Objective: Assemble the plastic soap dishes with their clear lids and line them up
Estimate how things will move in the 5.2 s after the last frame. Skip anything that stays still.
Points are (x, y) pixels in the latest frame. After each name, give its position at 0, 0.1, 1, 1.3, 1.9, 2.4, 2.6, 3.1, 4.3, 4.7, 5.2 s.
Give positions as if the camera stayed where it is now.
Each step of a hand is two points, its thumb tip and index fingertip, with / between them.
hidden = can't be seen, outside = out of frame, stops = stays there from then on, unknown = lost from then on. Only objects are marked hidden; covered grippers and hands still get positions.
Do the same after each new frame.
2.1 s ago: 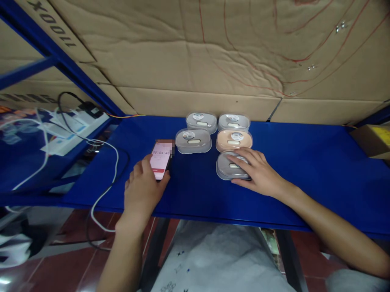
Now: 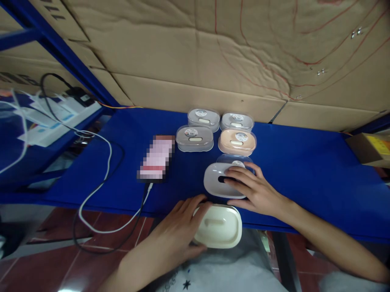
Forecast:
clear soap dish lid: (235, 163) (235, 163) (235, 163) (235, 163) (239, 172) (244, 166) (249, 160) (227, 188) (225, 188) (225, 190) (227, 191)
grey soap dish tray: (224, 180) (226, 177) (220, 189) (216, 187) (210, 177) (203, 171) (204, 171) (222, 187) (222, 190) (220, 192) (221, 193)
cream soap dish base: (218, 225) (218, 223) (198, 187) (216, 186) (209, 178) (203, 171) (203, 171) (222, 186) (222, 189) (220, 192) (221, 193)
left hand: (203, 242)/(215, 207) (201, 240)/(215, 205) (193, 175)/(205, 171) (207, 188)/(205, 171) (189, 173)/(194, 167) (181, 172)/(189, 168) (181, 172)/(190, 164) (202, 183)/(211, 172) (203, 192)/(211, 176) (203, 200)/(209, 179) (203, 202)/(210, 180)
right hand: (229, 205)/(222, 181) (230, 206)/(223, 179) (225, 215)/(220, 182) (220, 211)/(215, 182) (234, 187)/(230, 164) (241, 172)/(243, 159) (250, 164)/(247, 155) (229, 210)/(228, 182) (236, 213)/(228, 185) (234, 211)/(227, 190) (233, 214)/(226, 190)

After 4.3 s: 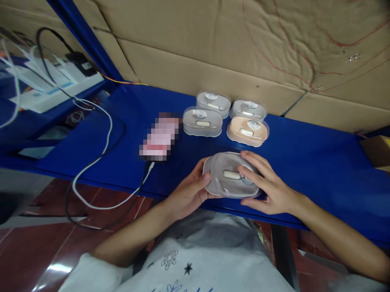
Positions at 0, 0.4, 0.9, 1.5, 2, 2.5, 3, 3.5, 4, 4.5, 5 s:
clear soap dish lid: (234, 174) (234, 176) (236, 177) (234, 169) (235, 170) (231, 161) (234, 160) (238, 143) (248, 130) (243, 134) (243, 134)
grey soap dish tray: (229, 176) (228, 177) (229, 179) (232, 176) (233, 175) (230, 165) (232, 165) (237, 147) (247, 134) (242, 137) (242, 137)
grey lidded soap dish: (213, 104) (213, 104) (213, 104) (213, 104) (213, 104) (213, 104) (213, 104) (213, 104) (213, 104) (209, 102) (181, 93)
grey lidded soap dish: (249, 110) (249, 110) (249, 110) (249, 110) (249, 110) (249, 110) (248, 111) (290, 119) stops
peach lidded soap dish: (248, 131) (248, 131) (248, 131) (248, 131) (248, 131) (248, 131) (248, 131) (248, 121) (252, 109) (257, 108) (257, 108)
left hand: (211, 174)/(218, 161) (212, 181)/(217, 163) (211, 183)/(218, 164) (206, 162)/(219, 162) (206, 169)/(206, 153) (215, 186)/(225, 167) (216, 187)/(227, 166) (228, 171)/(234, 147) (240, 155)/(244, 128) (219, 145)/(217, 123) (221, 144)/(221, 123)
right hand: (242, 202)/(240, 169) (239, 201)/(238, 174) (238, 203)/(237, 174) (239, 204)/(242, 169) (244, 196)/(240, 170) (251, 190)/(240, 152) (267, 109)/(256, 113) (260, 134)/(252, 127) (259, 126)/(254, 112) (223, 110)/(217, 108) (209, 100)/(204, 98)

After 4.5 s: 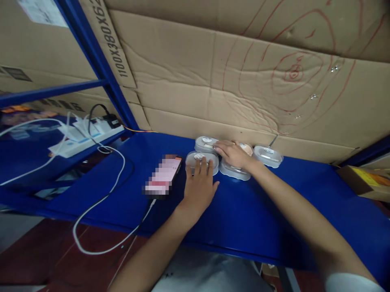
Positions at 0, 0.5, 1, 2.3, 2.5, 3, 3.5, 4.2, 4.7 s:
clear soap dish lid: (235, 168) (235, 168) (233, 164) (230, 165) (230, 165) (230, 165) (230, 165) (232, 177) (216, 196)
grey soap dish tray: (235, 171) (235, 171) (233, 167) (214, 199) (219, 197) (222, 184) (222, 186) (221, 221) (213, 204)
cream soap dish base: hidden hidden hidden (210, 214) (214, 214) (221, 231) (212, 208) (221, 220) (213, 218)
grey soap dish tray: (202, 164) (206, 161) (213, 146) stops
clear soap dish lid: (202, 161) (206, 158) (213, 144) stops
grey lidded soap dish: (207, 144) (186, 141) stops
left hand: (215, 180)/(213, 161) (217, 178)/(216, 160) (215, 160)/(219, 147) (209, 215)/(202, 181) (207, 217)/(201, 180) (206, 241)/(217, 219) (206, 221)/(199, 183) (206, 245)/(218, 204) (213, 218)/(195, 177)
right hand: (217, 151)/(213, 149) (207, 144)/(203, 142) (238, 172)/(233, 161) (219, 226)/(212, 204) (224, 212)/(221, 199) (233, 187)/(225, 173) (227, 201)/(222, 194) (231, 189)/(227, 173) (218, 234)/(215, 186)

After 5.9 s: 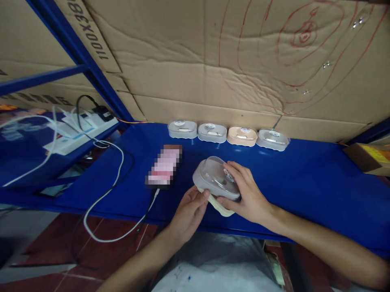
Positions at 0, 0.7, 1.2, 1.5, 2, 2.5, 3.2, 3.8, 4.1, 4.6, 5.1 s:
clear soap dish lid: (220, 176) (219, 178) (216, 184) (216, 182) (214, 186) (211, 187) (211, 189) (205, 202) (203, 193) (224, 161) (254, 154)
grey soap dish tray: (215, 180) (213, 180) (208, 184) (205, 184) (207, 187) (201, 188) (197, 192) (202, 195) (199, 195) (222, 167) (253, 158)
cream soap dish base: (221, 205) (202, 188) (217, 183) (218, 183) (219, 184) (220, 185) (220, 188) hidden hidden hidden hidden
left hand: (209, 188)/(210, 173) (200, 183)/(206, 167) (203, 191)/(216, 171) (204, 193)/(212, 170) (208, 201)/(211, 179) (212, 205)/(211, 177) (214, 209)/(209, 174) (214, 241)/(203, 191) (204, 197)/(201, 178) (200, 179)/(207, 172) (216, 196)/(223, 189)
right hand: (218, 198)/(223, 165) (225, 193)/(225, 165) (216, 210)/(224, 169) (219, 211)/(226, 165) (220, 215)/(227, 169) (226, 219)/(228, 171) (226, 215)/(230, 177) (228, 207)/(218, 214) (225, 210)/(215, 203) (238, 176)/(232, 157) (270, 170)/(264, 152)

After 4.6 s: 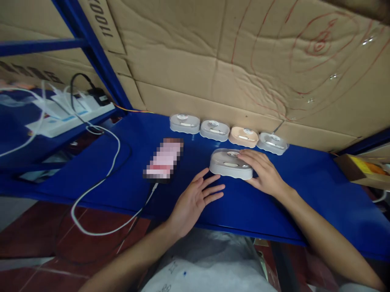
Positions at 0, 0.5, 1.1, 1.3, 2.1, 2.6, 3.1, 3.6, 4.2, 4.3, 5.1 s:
clear soap dish lid: (232, 160) (257, 156) (262, 156) (262, 156) (215, 139) (215, 131) stops
grey soap dish tray: (231, 165) (257, 160) (261, 160) (261, 160) (214, 142) (215, 134) stops
grey soap dish tray: (214, 131) (214, 131) (214, 131) (214, 131) (222, 202) (222, 196) (220, 193) (231, 180) (228, 171) (228, 171) (241, 158)
clear soap dish lid: (214, 128) (214, 128) (214, 128) (214, 127) (222, 199) (223, 191) (237, 159) (240, 155) stops
cream soap dish base: hidden hidden hidden hidden hidden hidden (219, 191) (214, 200) (217, 200) (221, 199) (206, 191)
left hand: (203, 176)/(210, 169) (218, 194)/(225, 187) (222, 206)/(230, 203) (218, 209)/(225, 196) (219, 219)/(223, 194) (220, 214)/(215, 177) (216, 211)/(212, 174) (216, 215)/(209, 170) (212, 216)/(217, 182) (215, 207)/(209, 173) (188, 177)/(200, 174)
right hand: (240, 176)/(236, 157) (268, 172)/(265, 155) (232, 150)/(222, 137) (213, 144)/(212, 127) (225, 154)/(216, 141) (231, 216)/(221, 186) (241, 179)/(232, 166) (232, 199)/(230, 186) (232, 201)/(226, 182) (235, 195)/(227, 185) (247, 176)/(242, 162)

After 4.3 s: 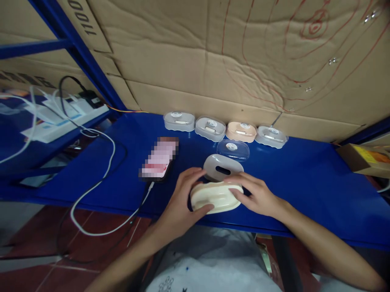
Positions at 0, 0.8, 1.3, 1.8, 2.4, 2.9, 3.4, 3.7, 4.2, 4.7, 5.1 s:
grey soap dish tray: (223, 169) (235, 154) (210, 184) (217, 190) (216, 193) (214, 192) (215, 196) (213, 194) (215, 199) stops
clear soap dish lid: (233, 149) (233, 149) (233, 149) (236, 157) (218, 191) (216, 190) (216, 195) (214, 192) (217, 197) stops
cream soap dish base: (216, 196) (201, 188) (210, 182) (217, 189) (215, 191) (213, 190) hidden hidden hidden hidden hidden
left hand: (210, 204)/(204, 171) (183, 176)/(195, 172) (196, 178)/(202, 169) (199, 175)/(214, 177) (196, 173)/(215, 177) (193, 172)/(211, 170) (194, 172)/(210, 171) (192, 171)/(209, 170) (194, 178)/(210, 174) (192, 173)/(209, 173) (191, 181)/(208, 175)
right hand: (231, 192)/(222, 182) (242, 172)/(237, 157) (232, 189)/(222, 166) (238, 168)/(234, 153) (225, 213)/(215, 189) (222, 217)/(212, 193) (222, 210)/(207, 208) (221, 216)/(210, 200) (225, 213)/(210, 211) (220, 219)/(208, 205) (221, 215)/(210, 206)

